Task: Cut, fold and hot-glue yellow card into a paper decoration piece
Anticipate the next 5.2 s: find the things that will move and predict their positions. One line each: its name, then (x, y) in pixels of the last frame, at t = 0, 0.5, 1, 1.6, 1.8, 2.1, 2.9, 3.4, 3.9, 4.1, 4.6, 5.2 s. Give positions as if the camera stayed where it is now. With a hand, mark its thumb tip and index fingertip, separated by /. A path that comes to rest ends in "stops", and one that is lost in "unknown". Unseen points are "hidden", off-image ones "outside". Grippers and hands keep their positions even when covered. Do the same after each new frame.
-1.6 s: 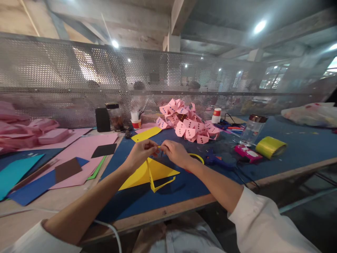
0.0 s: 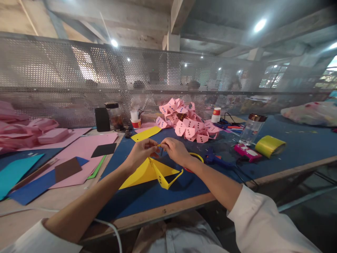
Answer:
yellow paper glasses with black dots: (157, 174) (159, 170) (153, 155) (151, 155) (151, 155) (152, 154) (154, 154) stops
left hand: (161, 146)/(158, 146) (158, 144)/(153, 144) (144, 141)/(139, 140) (142, 142)/(140, 141) (141, 142)/(141, 141) (142, 143)/(141, 140) (142, 143)/(142, 141) (143, 144)/(143, 141) stops
right hand: (162, 145)/(161, 148) (164, 140)/(161, 141) (169, 137)/(168, 140) (165, 142)/(167, 144) (164, 143)/(166, 144) (165, 143)/(167, 143) (165, 141)/(169, 141) (166, 140)/(170, 139) (168, 138)/(171, 138) stops

